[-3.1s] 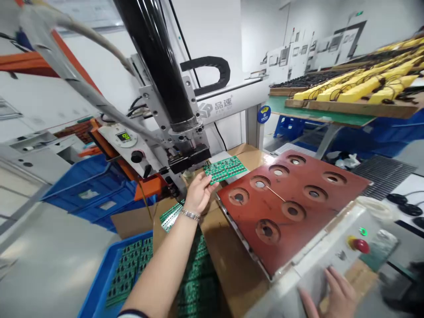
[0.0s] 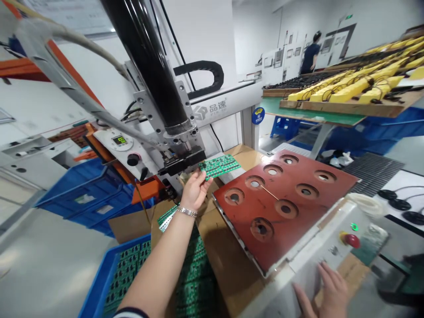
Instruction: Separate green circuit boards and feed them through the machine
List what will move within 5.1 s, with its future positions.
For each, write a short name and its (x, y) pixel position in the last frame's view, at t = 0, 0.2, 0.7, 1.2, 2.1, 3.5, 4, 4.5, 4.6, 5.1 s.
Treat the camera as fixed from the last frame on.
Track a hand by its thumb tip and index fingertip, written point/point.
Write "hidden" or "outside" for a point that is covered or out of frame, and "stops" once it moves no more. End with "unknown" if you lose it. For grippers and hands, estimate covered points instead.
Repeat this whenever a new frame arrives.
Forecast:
green circuit board: (219, 167) (219, 167) (218, 167) (215, 172) (216, 173) (213, 168) (212, 168) (211, 172) (209, 174) (206, 175)
left hand: (205, 172)/(204, 169) (205, 173)/(204, 170) (203, 174)/(202, 172) (199, 180)/(196, 176) (200, 181)/(197, 176) (196, 175)/(194, 175) (196, 177)/(194, 174) (195, 180)/(193, 178) (194, 183)/(192, 180) (191, 186)/(187, 181)

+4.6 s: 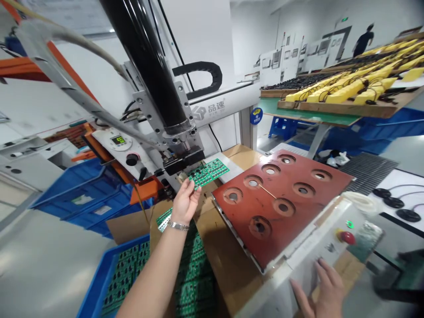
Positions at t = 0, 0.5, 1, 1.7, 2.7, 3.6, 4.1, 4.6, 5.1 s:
green circuit board: (208, 173) (205, 174) (203, 175) (201, 175) (199, 173) (199, 176) stops
left hand: (193, 183)/(191, 179) (190, 185)/(186, 180) (187, 186)/(184, 181) (185, 187)/(182, 182) (185, 184)/(182, 182) (183, 188)/(180, 183) (181, 191)/(178, 185) stops

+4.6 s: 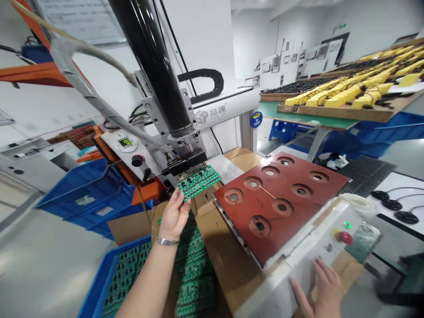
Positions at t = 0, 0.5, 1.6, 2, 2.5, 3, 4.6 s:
green circuit board: (199, 182) (199, 179) (198, 178) (197, 179) (196, 179) (197, 180) (221, 235)
left hand: (183, 194)/(180, 188) (184, 191)/(180, 186) (182, 191)/(178, 185) (181, 192)/(178, 187) (180, 192)/(178, 186) (181, 193)/(177, 185) (181, 304)/(182, 299)

